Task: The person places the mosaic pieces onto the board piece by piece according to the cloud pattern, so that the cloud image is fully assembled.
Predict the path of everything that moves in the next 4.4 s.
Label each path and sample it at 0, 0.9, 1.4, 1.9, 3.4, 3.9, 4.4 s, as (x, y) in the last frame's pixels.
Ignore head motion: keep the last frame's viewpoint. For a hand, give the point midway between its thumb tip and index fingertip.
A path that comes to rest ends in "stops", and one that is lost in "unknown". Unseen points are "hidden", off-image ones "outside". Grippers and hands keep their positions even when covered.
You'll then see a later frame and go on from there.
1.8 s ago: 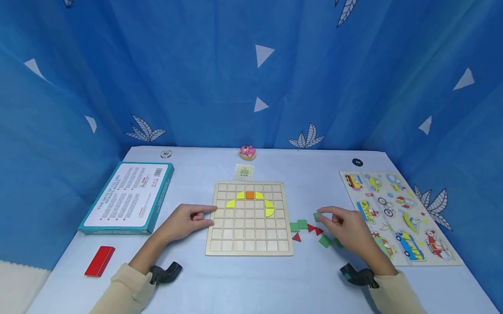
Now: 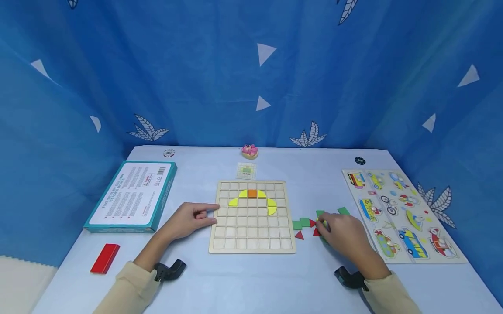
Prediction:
yellow quarter-circle tile: (325, 223) (319, 220) (307, 216) (255, 214) (233, 210) stops
right hand: (319, 226) (322, 225) (309, 220) (254, 219) (242, 200) (297, 210) (300, 228)

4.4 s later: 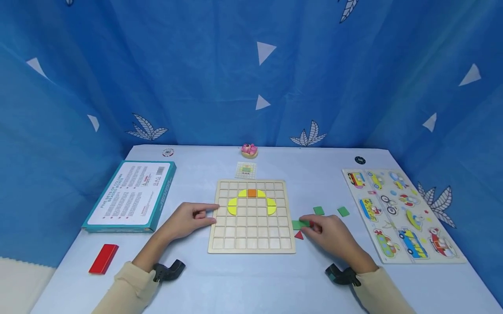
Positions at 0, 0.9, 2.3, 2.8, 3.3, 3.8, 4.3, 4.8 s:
green square tile: (297, 225) (299, 225) (247, 202) (242, 202) stops
right hand: (300, 228) (301, 229) (246, 204) (240, 203) (266, 192) (311, 221) stops

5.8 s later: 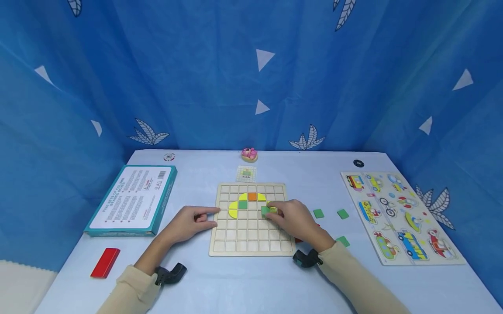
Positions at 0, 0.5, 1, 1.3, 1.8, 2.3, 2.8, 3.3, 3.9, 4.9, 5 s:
green square tile: (266, 210) (252, 205) stops
green square tile: (318, 213) (318, 213) (318, 213) (318, 213) (318, 213) (319, 212) (317, 212) (307, 207) (266, 205) (262, 204) (262, 204)
right hand: (266, 213) (252, 206) (253, 205) (271, 198) (320, 215) (322, 215) (322, 216) (310, 211) (267, 206) (272, 199) (280, 195)

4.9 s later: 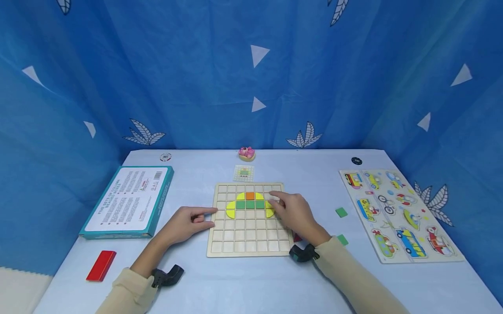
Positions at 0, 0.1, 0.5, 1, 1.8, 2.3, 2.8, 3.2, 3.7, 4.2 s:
green square tile: (341, 212) (341, 212) (341, 212) (341, 212) (340, 212) (319, 214) (273, 213) (260, 212) stops
right hand: (269, 199) (278, 195) (329, 202) (342, 214) (342, 215) (321, 217) (272, 217) (259, 214) (260, 213) (307, 221)

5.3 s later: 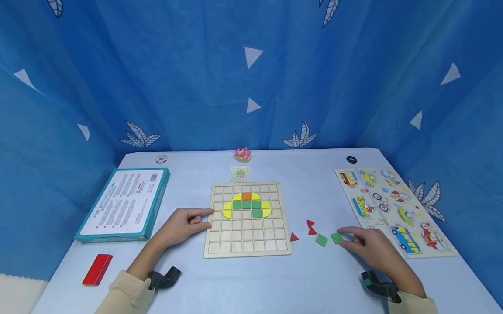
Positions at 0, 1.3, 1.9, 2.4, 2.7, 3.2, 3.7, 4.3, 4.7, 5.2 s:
green square tile: (337, 238) (298, 220) (252, 212) (247, 212) stops
green square tile: (321, 240) (321, 240) (321, 240) (321, 240) (321, 240) (321, 240) (321, 239) (321, 239) (321, 240) (311, 238)
right hand: (341, 241) (302, 223) (253, 216) (247, 214) (247, 215) (251, 216) (305, 232) (324, 242) (323, 245) (311, 243)

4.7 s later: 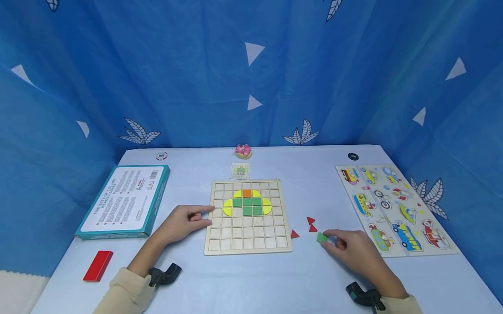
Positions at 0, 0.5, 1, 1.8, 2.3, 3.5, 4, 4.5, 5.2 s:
green square tile: (321, 238) (312, 236) (262, 224) (238, 211) stops
red triangle tile: (310, 221) (310, 221) (310, 221) (310, 221) (310, 221) (310, 221) (309, 220) (309, 220) (293, 215)
right hand: (324, 242) (312, 241) (260, 228) (235, 213) (238, 211) (312, 222) (310, 222) (309, 222) (292, 219)

